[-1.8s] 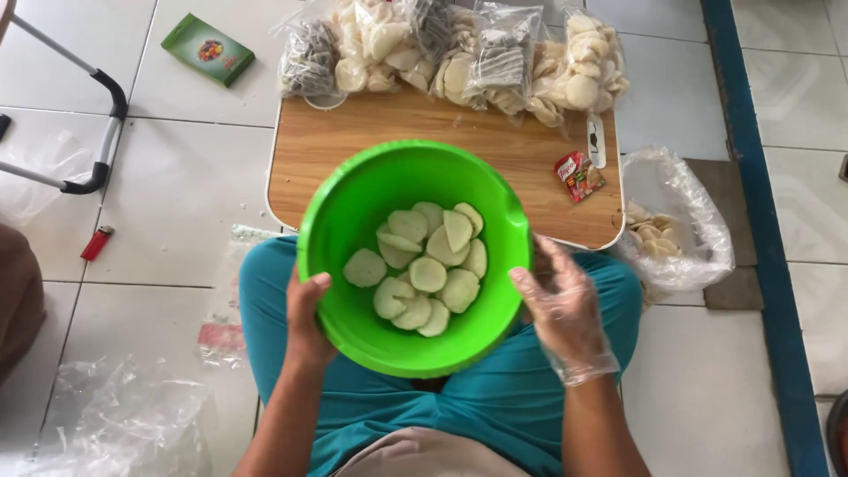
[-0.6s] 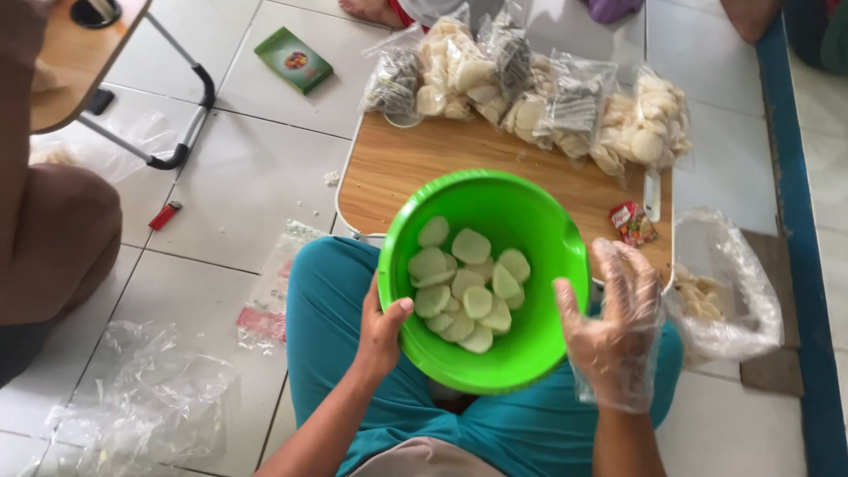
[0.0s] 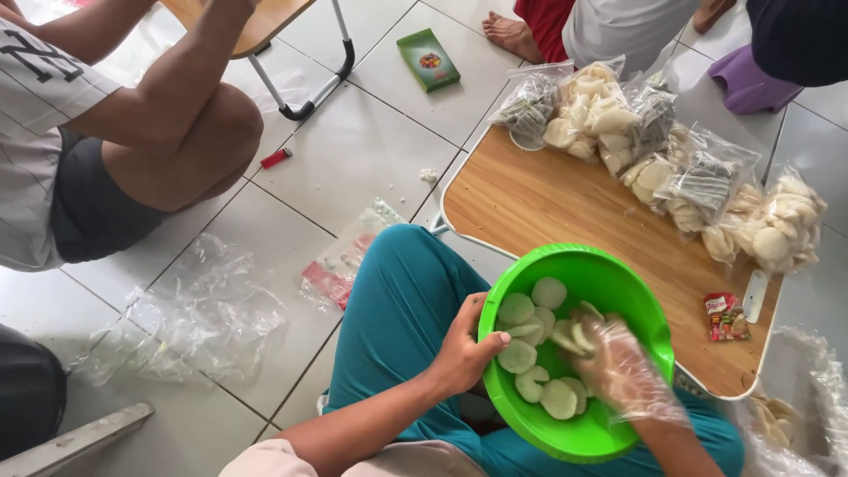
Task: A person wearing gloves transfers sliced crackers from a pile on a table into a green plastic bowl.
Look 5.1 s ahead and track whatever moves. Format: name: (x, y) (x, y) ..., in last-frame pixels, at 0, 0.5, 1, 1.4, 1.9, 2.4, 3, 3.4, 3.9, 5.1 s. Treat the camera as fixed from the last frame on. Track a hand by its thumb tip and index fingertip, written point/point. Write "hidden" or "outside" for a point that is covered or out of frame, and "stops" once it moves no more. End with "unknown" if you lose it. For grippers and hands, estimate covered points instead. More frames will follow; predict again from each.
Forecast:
green plastic bowl: (575, 351) (584, 358) (580, 350) (573, 355) (577, 355) (562, 342) (567, 312) (586, 261) (625, 260) (678, 272)
red seasoning sachet: (726, 317) (726, 317) (726, 317) (726, 317) (726, 317) (726, 317) (726, 317) (726, 317) (731, 312) (717, 244)
batch of white round cracker slices: (550, 348) (554, 350) (564, 346) (555, 350) (586, 352) (593, 345) (601, 323) (609, 277) (641, 269) (707, 292)
left hand: (504, 339)/(507, 299) (517, 342)/(524, 295) (513, 331)/(521, 302) (512, 335)/(521, 303) (514, 337)/(521, 306) (499, 326)/(507, 299) (508, 302)/(519, 277) (533, 261)/(533, 237) (559, 263)/(544, 226) (608, 303)/(615, 290)
right hand: (570, 363)/(570, 315) (526, 368)/(533, 313) (552, 384)/(555, 317) (579, 364)/(575, 335) (535, 382)/(536, 309) (591, 343)/(594, 300) (745, 355)/(764, 350) (777, 357)/(787, 352) (743, 326)/(751, 318) (741, 269)/(752, 256)

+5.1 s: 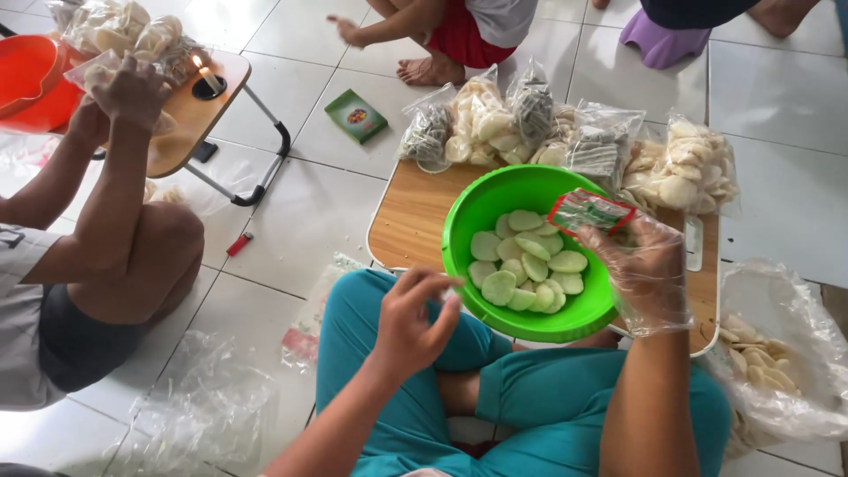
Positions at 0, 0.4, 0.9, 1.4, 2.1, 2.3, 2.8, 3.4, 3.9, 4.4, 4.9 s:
red seasoning sachet: (591, 215) (550, 246) (529, 252) (521, 263) (531, 256) (527, 262) (547, 259) stops
left hand: (459, 301)/(461, 288) (532, 248)/(530, 252) (523, 253)/(523, 256) (516, 259)/(515, 262) (526, 264)/(522, 268) (526, 266)/(524, 271) (535, 263)/(533, 266) (538, 264)/(538, 269) (532, 263)/(528, 269) stops
right hand: (583, 235)/(593, 220) (546, 260)/(562, 255) (523, 260)/(543, 264) (517, 275)/(535, 280) (527, 278)/(545, 286) (526, 279)/(544, 287) (550, 276)/(563, 276) (538, 280)/(550, 283) (543, 283)/(553, 285) (558, 279)/(566, 281) (551, 272)/(560, 282)

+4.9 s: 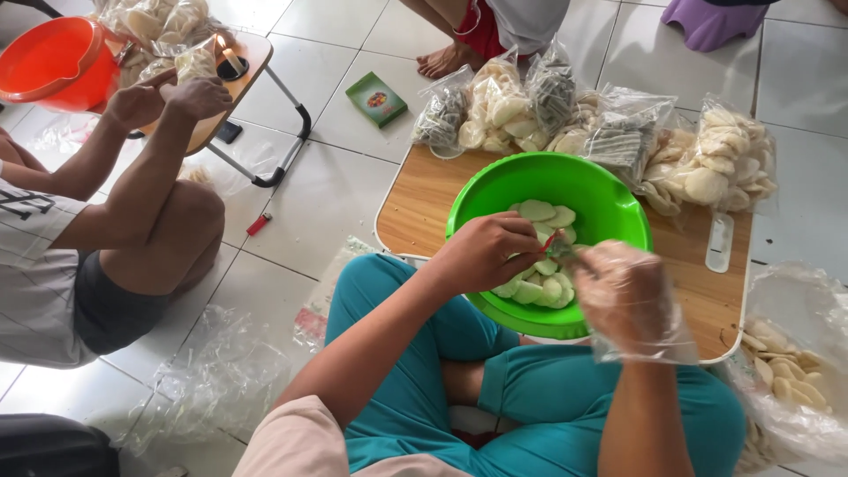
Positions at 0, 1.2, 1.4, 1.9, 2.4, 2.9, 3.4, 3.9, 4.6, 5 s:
red seasoning sachet: (562, 249) (551, 251) (553, 242) (554, 233) (558, 226) (562, 221) (563, 219) (566, 226) stops
left hand: (541, 253)/(537, 259) (545, 242)/(546, 242) (543, 237)/(546, 237) (543, 229)/(544, 231) (543, 228)/(546, 230) (542, 225)/(545, 227) (545, 223)/(551, 226) (548, 227)/(552, 229) (551, 237)/(558, 238) (546, 236)/(552, 236)
right hand: (559, 264)/(570, 274) (557, 261)/(566, 272) (561, 247)/(570, 266) (547, 240)/(559, 248) (555, 236)/(564, 249) (563, 235)/(573, 245) (567, 231)/(574, 241) (567, 241)/(575, 253) (543, 267)/(552, 276) (575, 252)/(576, 267)

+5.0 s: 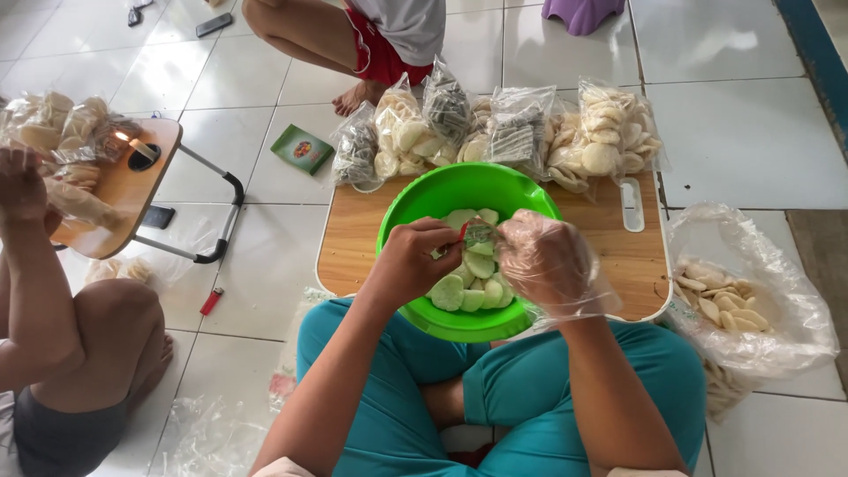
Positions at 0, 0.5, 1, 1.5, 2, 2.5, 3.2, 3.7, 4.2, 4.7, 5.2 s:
red seasoning sachet: (477, 235) (460, 235) (455, 260) (453, 274) (461, 276) (452, 272) (598, 188) (616, 203) (607, 198) (605, 225) (616, 225)
left hand: (462, 246)/(467, 244) (447, 245)/(453, 244) (444, 256)/(449, 256) (449, 263)/(455, 260) (447, 279)/(451, 274) (434, 292)/(439, 283) (355, 287)/(344, 253) (385, 334)/(366, 307) (392, 334)/(379, 323) (366, 334)/(378, 343) outside
right hand: (497, 252)/(500, 265) (469, 250)/(480, 260) (465, 265)/(469, 272) (464, 275)/(477, 289) (467, 292)/(477, 293) (458, 295)/(460, 292) (597, 201)/(617, 208) (625, 214)/(639, 198) (620, 207)/(627, 195) (619, 231)/(616, 217) (644, 219)/(636, 214)

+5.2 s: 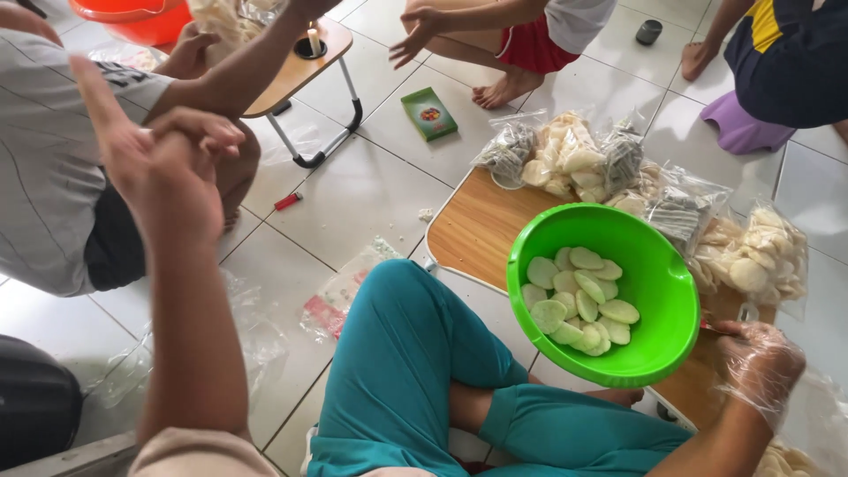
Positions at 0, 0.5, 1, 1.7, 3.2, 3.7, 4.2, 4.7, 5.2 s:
batch of white round cracker slices: (579, 299) (579, 299) (579, 299) (566, 269) (560, 277) (567, 292) (570, 284) (582, 289) (566, 291)
left hand: (196, 150)/(85, 69) (124, 115)/(61, 19) (433, 358)/(440, 372) (532, 375)/(515, 398) (531, 374)/(517, 400) stops
right hand: (737, 333)/(732, 325) (798, 341)/(791, 320) (781, 340)/(768, 318) (554, 314)/(553, 262) (558, 290)/(567, 238) (545, 287)/(541, 248) (560, 322)/(570, 263) (575, 266)/(576, 252) (534, 286)/(542, 249)

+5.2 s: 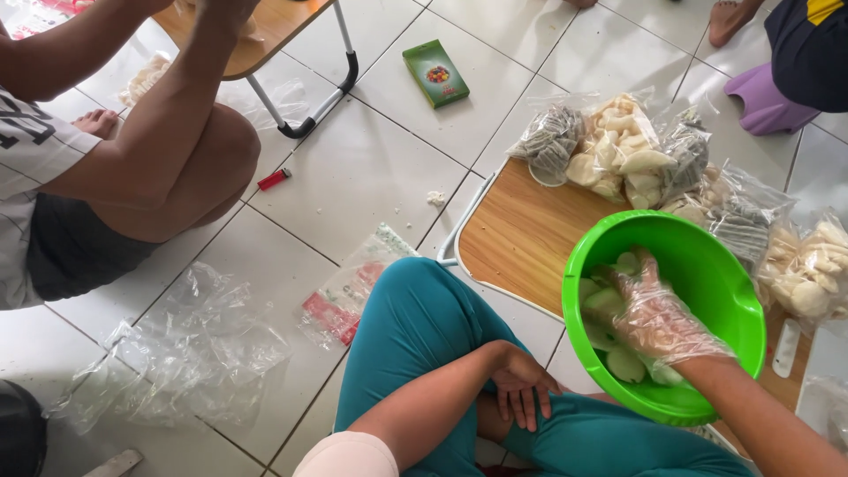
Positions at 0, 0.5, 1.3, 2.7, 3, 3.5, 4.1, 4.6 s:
batch of white round cracker slices: (623, 322) (643, 315) (634, 315) (639, 314) (619, 303) (642, 312) (634, 316) (614, 302)
right hand: (590, 315)/(597, 269) (667, 298)/(669, 260) (646, 280)/(644, 272) (644, 300)/(661, 260) (596, 327)/(612, 280) (647, 266)/(650, 257) (629, 289)/(623, 251) (608, 357)/(615, 276)

